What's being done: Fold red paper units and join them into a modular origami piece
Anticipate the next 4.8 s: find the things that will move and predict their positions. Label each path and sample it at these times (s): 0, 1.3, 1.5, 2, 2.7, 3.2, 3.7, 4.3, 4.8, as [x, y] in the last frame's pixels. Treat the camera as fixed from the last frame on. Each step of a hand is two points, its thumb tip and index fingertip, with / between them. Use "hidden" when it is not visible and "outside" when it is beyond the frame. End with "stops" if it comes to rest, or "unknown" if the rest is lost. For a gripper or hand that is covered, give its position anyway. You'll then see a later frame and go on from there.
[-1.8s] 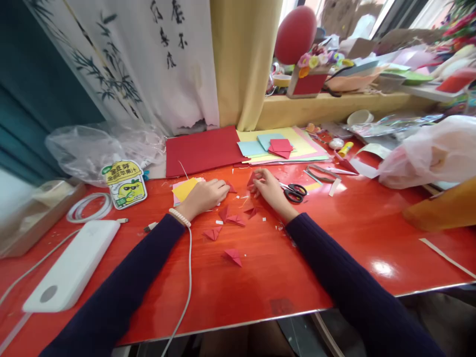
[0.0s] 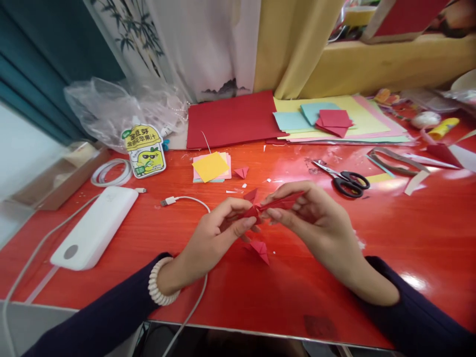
red folded paper unit: [278, 204] [276, 225] [277, 225] [288, 234] [277, 222] [257, 212] [263, 210] [259, 211] [255, 210]
left hand: [257, 217]/[255, 214] [253, 226]/[267, 218] [253, 227]/[264, 220] [252, 225]/[262, 221] [250, 223]/[264, 217] [250, 213]/[251, 213] [253, 215]/[253, 215] [252, 209]/[250, 218] [246, 208]/[246, 215]
right hand: [269, 211]/[275, 200] [274, 230]/[266, 226] [274, 229]/[266, 225] [279, 233]/[268, 232] [273, 225]/[264, 220] [261, 218]/[264, 217] [255, 217]/[260, 206] [255, 209]/[261, 216] [252, 211]/[264, 226]

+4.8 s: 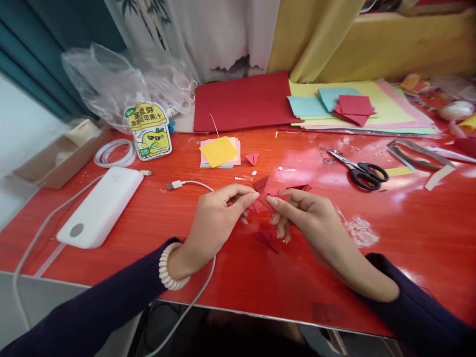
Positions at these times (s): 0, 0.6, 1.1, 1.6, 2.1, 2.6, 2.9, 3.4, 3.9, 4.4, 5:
red folded paper unit: [254, 202] [242, 185] [240, 186] [233, 179] [243, 190] [253, 194] [257, 195] [257, 204] [253, 203] [254, 208] [254, 208]
red folded paper unit: [269, 196] [308, 174] [237, 242] [254, 219] [272, 195] [276, 195] [278, 194] [275, 201] [266, 202] [267, 207] [266, 207]
left hand: [258, 194]/[257, 201] [258, 187]/[252, 184] [253, 183]/[253, 178] [244, 175]/[246, 170] [259, 186]/[259, 185] [258, 188]/[261, 189] [260, 190]/[262, 189] [264, 196]/[267, 200] [260, 194]/[263, 200] [260, 201]/[265, 204] [260, 201]/[263, 204]
right hand: [265, 197]/[277, 214] [306, 176]/[320, 191] [276, 196]/[273, 193] [244, 241]/[240, 244] [271, 196]/[271, 199] [277, 199]/[268, 195] [277, 200]/[271, 192] [266, 206]/[268, 211] [267, 200]/[270, 202] [269, 203]/[268, 196] [268, 203]/[267, 196]

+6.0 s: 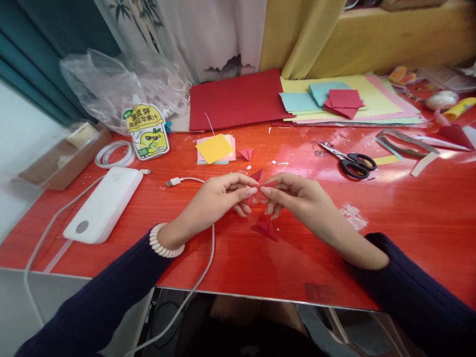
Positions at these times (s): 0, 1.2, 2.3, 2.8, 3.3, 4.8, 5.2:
red folded paper unit: [248, 193] [244, 189] [239, 183] [249, 186] [251, 188] [250, 190] [250, 192]
red folded paper unit: [264, 190] [268, 187] [263, 190] [269, 185] [266, 186] [273, 191] [273, 194]
left hand: [257, 190]/[258, 189] [253, 184]/[264, 171] [250, 177]/[244, 174] [255, 183]/[252, 178] [255, 184]/[253, 181] [253, 183]/[255, 195] [255, 186]/[254, 200]
right hand: [258, 188]/[263, 196] [267, 195]/[286, 193] [259, 192]/[260, 186] [269, 178]/[264, 183] [268, 178]/[261, 180] [268, 178]/[255, 183] [264, 182]/[256, 191]

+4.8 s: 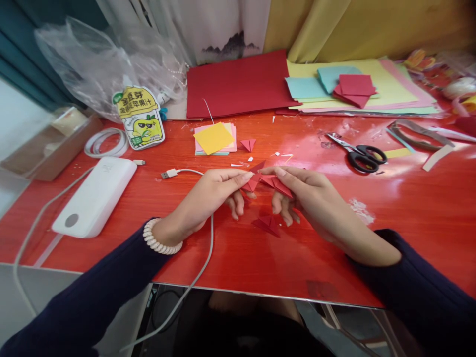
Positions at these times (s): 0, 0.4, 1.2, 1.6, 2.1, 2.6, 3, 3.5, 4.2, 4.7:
red folded paper unit: [277, 184] [276, 188] [277, 167] [279, 176] [267, 177] [264, 179] [264, 182] stops
left hand: [256, 176]/[257, 189] [257, 178]/[256, 194] [256, 174]/[257, 178] [256, 174]/[259, 179] [255, 174]/[259, 177] [257, 178]/[263, 175] [261, 181]/[269, 176] [254, 176]/[262, 168] [255, 180]/[266, 174] [259, 181]/[261, 178]
right hand: [272, 170]/[257, 175] [268, 174]/[258, 184] [274, 172]/[276, 162] [270, 177]/[280, 171] [267, 177]/[269, 170] [265, 178]/[270, 175] [260, 179]/[266, 178] [263, 174]/[272, 200] [262, 175]/[266, 199] [260, 176]/[270, 195]

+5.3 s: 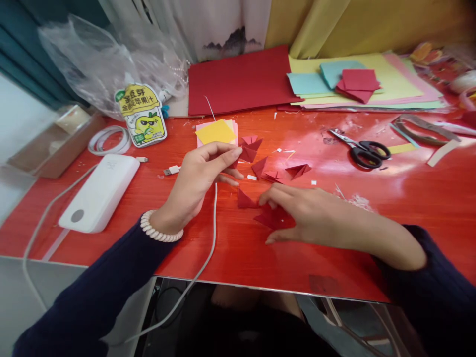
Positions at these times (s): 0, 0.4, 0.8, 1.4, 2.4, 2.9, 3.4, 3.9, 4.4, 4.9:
red folded paper unit: [246, 154] [243, 162] [246, 166] [245, 169] [250, 172] [250, 171] [249, 170] [252, 172] [252, 176] [253, 177]
red folded paper unit: [254, 147] [253, 155] [255, 160] [254, 164] [265, 164] [267, 164] [290, 161] [278, 171] [268, 186] [271, 186]
red folded paper unit: [268, 217] [276, 188] [278, 172] [282, 162] [282, 174] [272, 212] stops
left hand: [242, 151]/[242, 154] [246, 158]/[243, 157] [258, 170]/[258, 170] [257, 174]/[256, 157] [261, 180]/[259, 162] [259, 170]/[255, 171] [257, 173]/[252, 169] [260, 174]/[256, 172] [256, 171]/[263, 166] [257, 172]/[263, 168]
right hand: [265, 233]/[264, 207] [269, 188]/[265, 193] [273, 174]/[271, 164] [288, 166]/[275, 140] [280, 164]/[275, 160] [276, 164]/[271, 175] [293, 149]/[296, 164] [268, 176]/[272, 181] [264, 183]/[266, 195] [266, 183]/[266, 197]

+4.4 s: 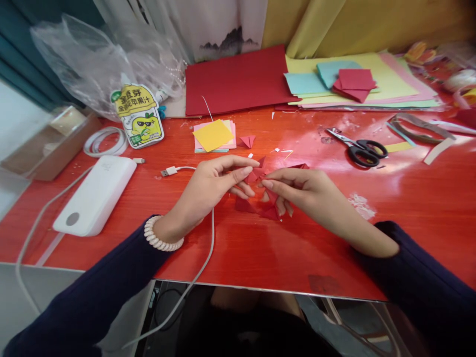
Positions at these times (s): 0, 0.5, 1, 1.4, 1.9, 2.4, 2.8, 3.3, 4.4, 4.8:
red folded paper unit: [251, 176] [251, 177] [252, 179] [254, 181] [256, 186] [257, 189] [255, 174] stops
red folded paper unit: [266, 185] [270, 186] [276, 188] [277, 188] [276, 191] [273, 191] [269, 169] [270, 176] stops
left hand: [255, 171]/[261, 166] [255, 172]/[261, 167] [252, 173]/[261, 172] [254, 176]/[261, 176] [256, 181]/[265, 180] [260, 185]/[269, 184] [252, 169]/[259, 160] [252, 169]/[260, 164] [252, 172]/[258, 167] [256, 174]/[261, 168]
right hand: [263, 183]/[264, 195] [264, 183]/[265, 197] [265, 182]/[268, 199] [267, 181]/[264, 195] [268, 189]/[255, 175] [264, 193]/[252, 180] [266, 176]/[270, 190] [264, 187]/[266, 201] [262, 179]/[268, 197] [263, 177]/[267, 195]

